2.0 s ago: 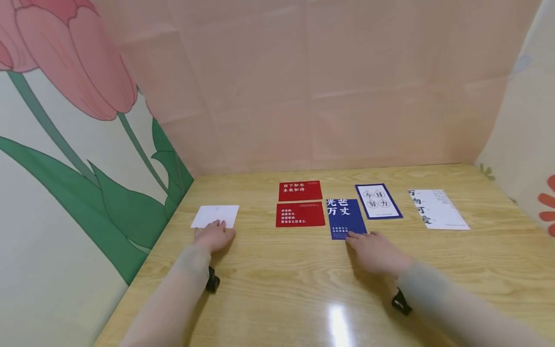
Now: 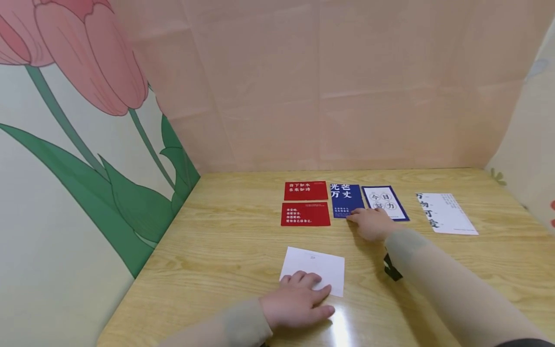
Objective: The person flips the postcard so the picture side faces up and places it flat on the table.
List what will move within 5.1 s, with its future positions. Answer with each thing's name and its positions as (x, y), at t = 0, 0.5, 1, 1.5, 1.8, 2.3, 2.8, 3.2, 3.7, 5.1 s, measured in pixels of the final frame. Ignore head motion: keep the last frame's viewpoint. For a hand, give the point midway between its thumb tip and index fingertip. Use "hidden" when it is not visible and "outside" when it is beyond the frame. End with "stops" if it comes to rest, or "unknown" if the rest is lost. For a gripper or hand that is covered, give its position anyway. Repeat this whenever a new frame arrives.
teal postcard with white back: (313, 271) (333, 274) (334, 274) (334, 275) (335, 277) (333, 277) (333, 277) (333, 276) (332, 276) (328, 258)
left hand: (344, 299) (370, 302) (371, 299) (360, 289) (335, 267) (321, 270) (321, 269) (320, 270) (319, 269) (312, 242)
right hand: (363, 222) (361, 222) (356, 248) (360, 265) (359, 267) (359, 268) (359, 269) (360, 268) (361, 269) (362, 250)

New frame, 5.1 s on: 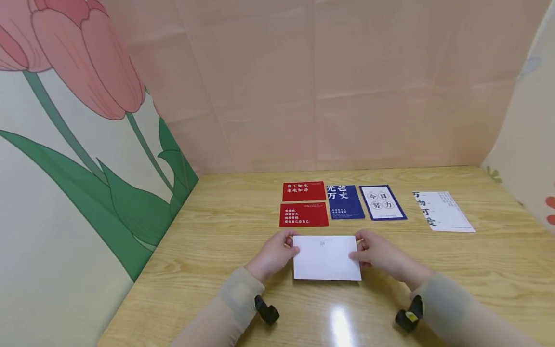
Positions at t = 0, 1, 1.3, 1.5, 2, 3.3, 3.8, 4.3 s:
teal postcard with white back: (326, 257) (328, 246) (329, 243) (330, 242) (328, 241) (326, 239) (327, 241) (329, 247)
left hand: (311, 242) (310, 238) (311, 236) (310, 234) (309, 231) (311, 239) (313, 241) (313, 248)
right hand: (360, 249) (363, 241) (365, 240) (365, 239) (368, 244) (371, 241) (366, 238) (365, 243)

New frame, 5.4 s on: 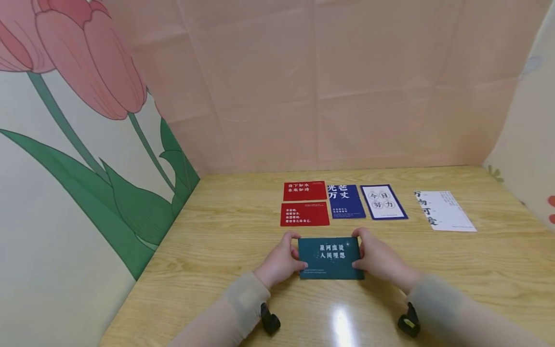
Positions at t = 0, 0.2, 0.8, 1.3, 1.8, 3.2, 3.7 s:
teal postcard with white back: (330, 258) (331, 258) (331, 260) (331, 261) (331, 261) (252, 245) (236, 221)
left hand: (314, 250) (315, 250) (315, 254) (315, 253) (350, 283) (270, 266) (251, 236)
right hand: (362, 251) (362, 251) (361, 254) (361, 256) (361, 256) (349, 263) (318, 244)

